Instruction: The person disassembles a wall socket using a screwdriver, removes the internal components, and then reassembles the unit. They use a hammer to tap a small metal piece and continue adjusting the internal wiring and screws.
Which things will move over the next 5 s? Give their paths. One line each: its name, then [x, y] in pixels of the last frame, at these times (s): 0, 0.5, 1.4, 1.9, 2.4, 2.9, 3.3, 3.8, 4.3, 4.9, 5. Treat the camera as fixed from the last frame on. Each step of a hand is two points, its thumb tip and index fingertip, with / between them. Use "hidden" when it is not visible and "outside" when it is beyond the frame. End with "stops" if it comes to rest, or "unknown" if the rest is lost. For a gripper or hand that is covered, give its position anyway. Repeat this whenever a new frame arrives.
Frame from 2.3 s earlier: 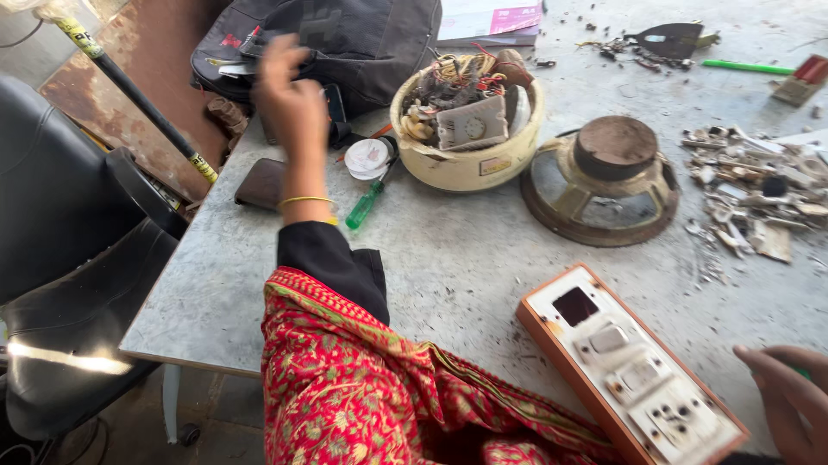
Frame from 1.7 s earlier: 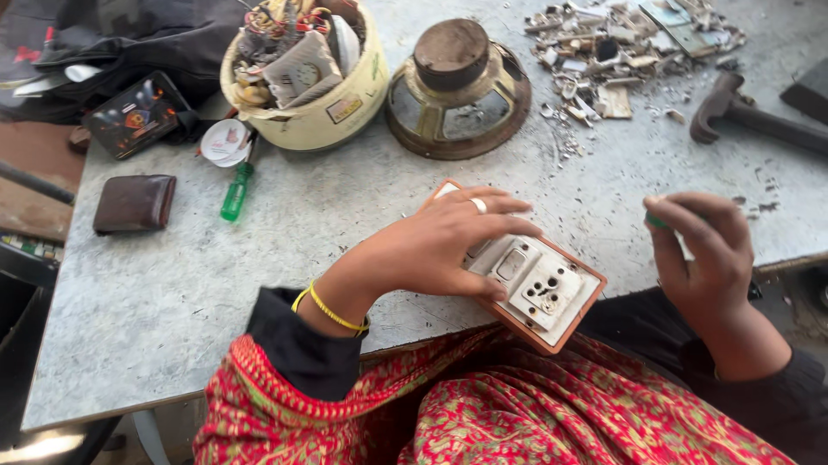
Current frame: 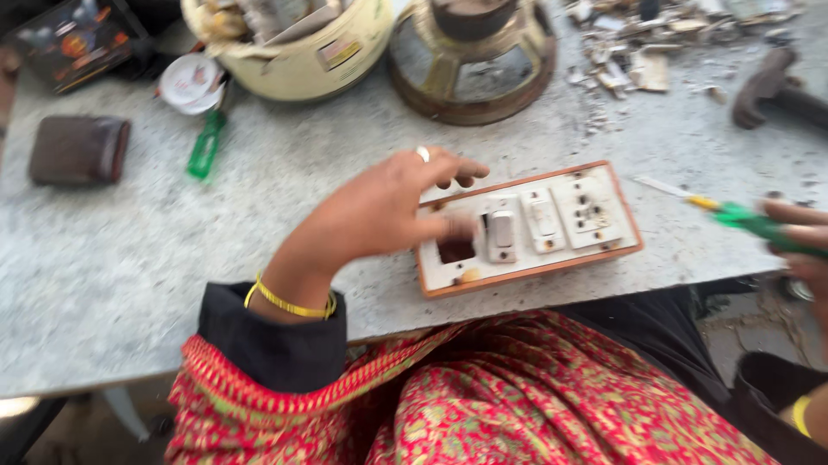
orange socket box: [528, 230] [516, 247] [533, 227] [527, 232] [522, 233] [517, 233] [522, 236] [511, 231] [496, 235] [522, 238] [528, 236]
white switch and socket faceplate: [554, 217] [531, 221] [549, 220] [547, 227] [542, 231] [538, 230] [543, 235] [531, 228] [526, 237] [549, 226] [551, 218]
green screwdriver with yellow collar: [744, 220] [745, 233] [746, 256] [703, 266] [667, 241] [674, 279] [613, 253] [657, 264] [615, 274] [633, 233] [633, 209]
left hand: [475, 235]/[482, 172] [454, 220]/[471, 177] [515, 284]/[528, 172] [517, 284]/[537, 179] [515, 289]/[537, 179] [514, 286]/[532, 184] [520, 285]/[540, 192] [514, 273]/[524, 196] [562, 303]/[577, 198] [577, 290]/[583, 183] [578, 282]/[579, 166]

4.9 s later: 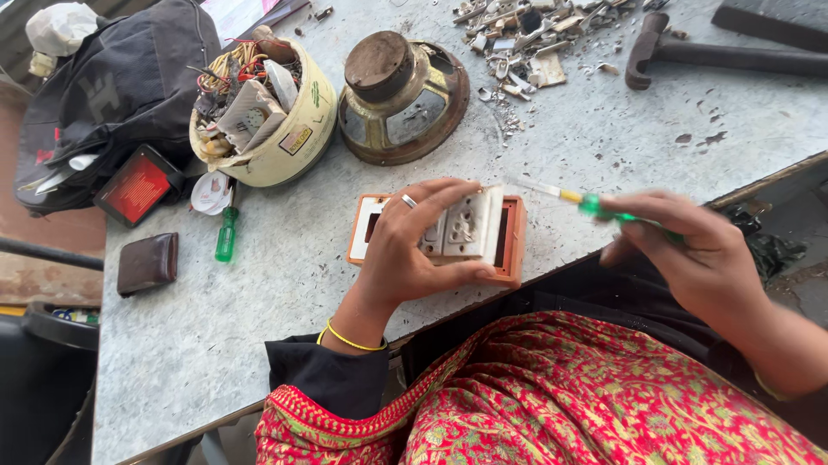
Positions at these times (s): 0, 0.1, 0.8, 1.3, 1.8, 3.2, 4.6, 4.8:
orange socket box: [437, 242] [438, 239] [432, 223] [434, 227] [431, 229] [424, 249] stops
white switch and socket faceplate: [455, 226] [451, 220] [454, 210] [338, 191] [312, 207] [388, 193] [385, 189] [382, 188]
green screwdriver with yellow collar: [595, 205] [590, 183] [561, 164] stops
small white wired socket component: hidden hidden [482, 222] hidden hidden [453, 214] [452, 231] [449, 247]
left hand: [491, 272]/[471, 184] [484, 266]/[460, 172] [486, 231]/[452, 154] [300, 192]/[332, 132] [246, 197]/[284, 148] [418, 214]/[394, 153] [393, 230]/[407, 148] [389, 235]/[405, 149]
right hand: [624, 233]/[598, 209] [609, 218]/[585, 195] [497, 272]/[497, 157] [492, 274]/[486, 168] [492, 268]/[482, 170] [456, 235]/[448, 212] [445, 256]/[439, 222] [444, 234]/[442, 222]

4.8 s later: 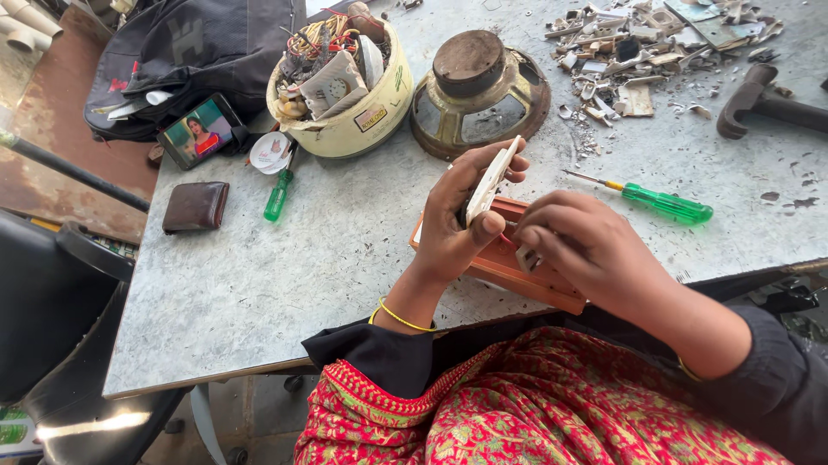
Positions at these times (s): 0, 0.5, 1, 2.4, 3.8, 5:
orange socket box: [502, 253] [502, 253] [502, 253] [516, 259] [566, 230] [573, 227]
white switch and socket faceplate: [490, 182] [510, 190] [497, 188] [544, 216] [547, 182] [548, 204]
green screwdriver with yellow collar: [644, 196] [644, 196] [644, 196] [644, 196] [815, 209] [725, 189]
small white wired socket component: [529, 257] [544, 256] hidden [567, 260] hidden hidden
left hand: [497, 230]/[516, 148] [544, 247]/[525, 157] [513, 236]/[510, 150] [506, 261]/[502, 178] [648, 245]/[611, 219] [623, 204]/[611, 210]
right hand: [528, 243]/[526, 230] [526, 225]/[520, 210] [516, 249]/[510, 211] [550, 287]/[538, 212] outside [822, 160]/[779, 178]

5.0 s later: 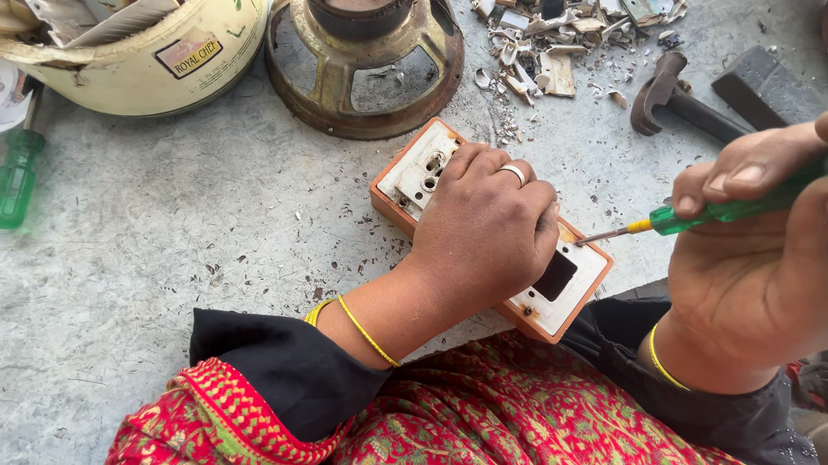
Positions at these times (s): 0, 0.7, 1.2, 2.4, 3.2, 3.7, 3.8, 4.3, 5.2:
green screwdriver with yellow collar: [699, 216] hidden [588, 194] [532, 330] [490, 351] [506, 374] [540, 371] [504, 313] [678, 236]
right hand: [827, 200]/[757, 210] [801, 210]/[724, 224] [791, 134]/[746, 153] [813, 365]/[740, 321] [718, 287]/[660, 288] [766, 283]/[661, 285] [808, 285]/[683, 288] [767, 208]/[675, 255] outside/[806, 194]

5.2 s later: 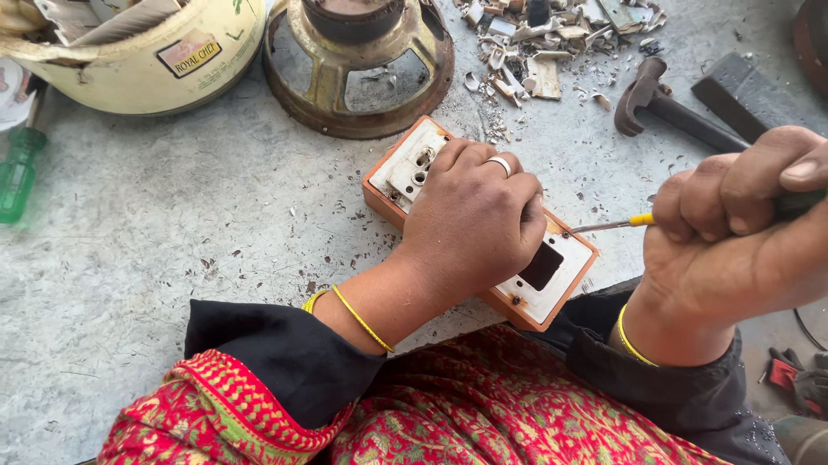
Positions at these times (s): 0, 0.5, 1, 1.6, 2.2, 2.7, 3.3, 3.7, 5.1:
orange socket box: [480, 225] [480, 226] [480, 223] [474, 221] [480, 229] [476, 246] stops
white switch and socket faceplate: [453, 194] [452, 196] [452, 193] [449, 191] [457, 197] [453, 222] stops
green screwdriver with yellow collar: [647, 220] [637, 225] [612, 223] [595, 223] [615, 237] [610, 228] [605, 219] hidden [628, 221]
left hand: [536, 203]/[519, 206] [535, 204]/[518, 205] [534, 199]/[517, 204] [533, 200]/[516, 203] [538, 201]/[523, 205] [597, 209]/[589, 198] [598, 246]/[591, 229] [591, 240]/[614, 226] [589, 238]/[611, 224]
right hand: outside/[770, 196] outside/[747, 200] [798, 182]/[714, 193] [797, 173]/[710, 195] [817, 170]/[725, 181] [723, 209]/[670, 198] outside/[717, 182] [792, 198]/[706, 200] [818, 144]/[708, 193]

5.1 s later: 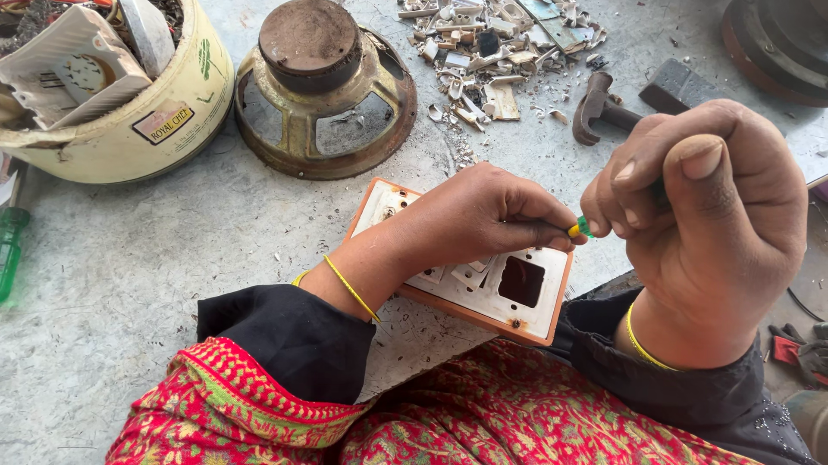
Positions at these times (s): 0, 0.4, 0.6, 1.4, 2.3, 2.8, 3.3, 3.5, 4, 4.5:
green screwdriver with yellow collar: [585, 227] [579, 228] [575, 236] [574, 218] [571, 233] [592, 213] [583, 224] [588, 227] [577, 212] hidden
left hand: [558, 245]/[577, 229] [558, 245]/[576, 230] [559, 249]/[573, 231] [555, 248]/[563, 230] [553, 253]/[555, 235] [558, 247]/[550, 234] [546, 250]/[561, 237] [547, 251]/[560, 238] [545, 248]/[552, 234] [543, 259]/[552, 239]
right hand: [717, 147]/[644, 196] [704, 137]/[633, 173] [718, 168]/[645, 199] [669, 153]/[619, 172] [661, 167]/[629, 165] [683, 126]/[638, 114] [752, 121]/[670, 158] [656, 175]/[628, 166] [631, 128]/[587, 139] [633, 214]/[589, 233]

